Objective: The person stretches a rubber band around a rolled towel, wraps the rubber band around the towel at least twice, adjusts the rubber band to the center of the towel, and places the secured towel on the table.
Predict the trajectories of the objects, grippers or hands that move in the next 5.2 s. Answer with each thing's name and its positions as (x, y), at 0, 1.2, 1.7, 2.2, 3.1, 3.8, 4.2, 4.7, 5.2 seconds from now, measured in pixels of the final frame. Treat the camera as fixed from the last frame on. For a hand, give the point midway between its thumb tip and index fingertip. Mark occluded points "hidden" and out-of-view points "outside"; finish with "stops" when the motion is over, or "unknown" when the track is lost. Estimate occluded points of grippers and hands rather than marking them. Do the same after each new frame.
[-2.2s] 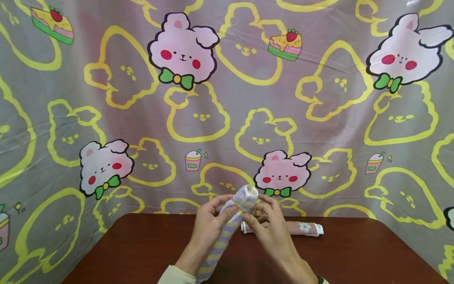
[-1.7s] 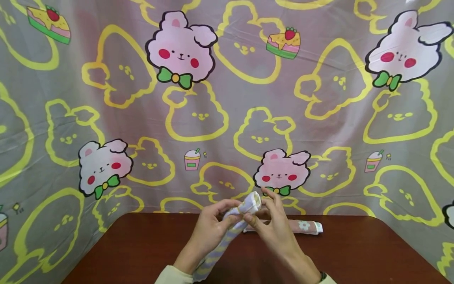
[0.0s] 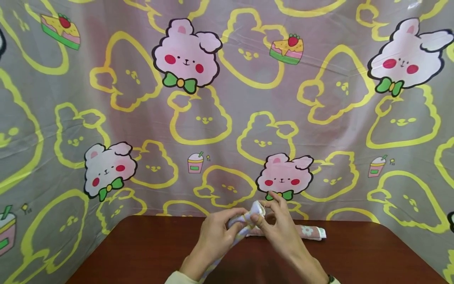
rolled purple and yellow striped towel: (231, 242) (227, 242) (228, 238) (226, 240) (232, 242) (246, 246) (246, 253) (242, 255) (234, 252)
yellow rubber band: (249, 220) (245, 230) (240, 216) (236, 208) (238, 206) (247, 213) (241, 224) (236, 229) (229, 236)
left hand: (247, 219) (247, 227) (240, 211) (232, 203) (234, 204) (242, 210) (245, 213) (240, 211) (229, 205)
right hand: (253, 210) (254, 211) (260, 216) (245, 224) (247, 219) (251, 218) (248, 225) (242, 233) (230, 250)

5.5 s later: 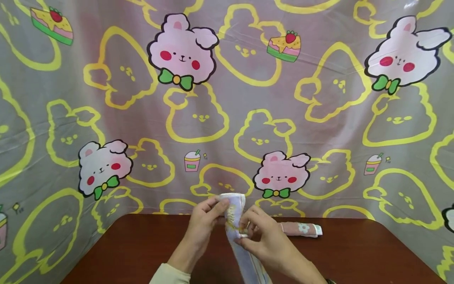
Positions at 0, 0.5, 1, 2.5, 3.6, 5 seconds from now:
rolled purple and yellow striped towel: (242, 249) (231, 247) (238, 248) (240, 247) (240, 246) (237, 244)
left hand: (231, 204) (235, 216) (231, 212) (230, 209) (234, 206) (237, 209)
right hand: (237, 237) (241, 236) (240, 234) (237, 236) (236, 231) (242, 229)

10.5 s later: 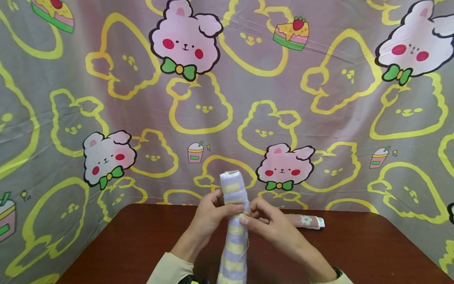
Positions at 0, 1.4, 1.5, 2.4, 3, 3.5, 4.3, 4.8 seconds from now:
rolled purple and yellow striped towel: (237, 229) (245, 228) (247, 227) (244, 226) (238, 227) (239, 225) stops
left hand: (241, 202) (240, 203) (241, 205) (236, 200) stops
right hand: (244, 220) (245, 222) (248, 222) (244, 220) (235, 226) (240, 223) (237, 225) (244, 223)

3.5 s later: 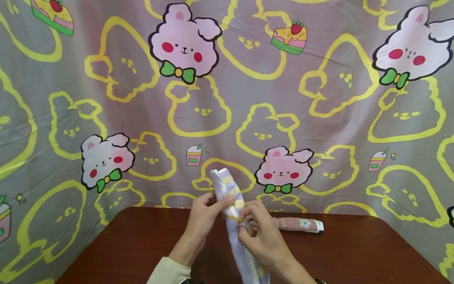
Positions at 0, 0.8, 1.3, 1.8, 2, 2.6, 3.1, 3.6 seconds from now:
rolled purple and yellow striped towel: (237, 228) (237, 227) (238, 226) (236, 224) (237, 225) (236, 219) (233, 210) (242, 211)
yellow rubber band: (234, 219) (235, 218) (238, 219) (239, 216) (236, 220) (233, 211) (232, 207) (242, 211)
left hand: (232, 198) (233, 199) (234, 201) (236, 202) (236, 200) (227, 194) (217, 189) (216, 192)
right hand: (238, 226) (235, 229) (242, 226) (238, 224) (237, 228) (237, 215) (243, 222) (256, 220)

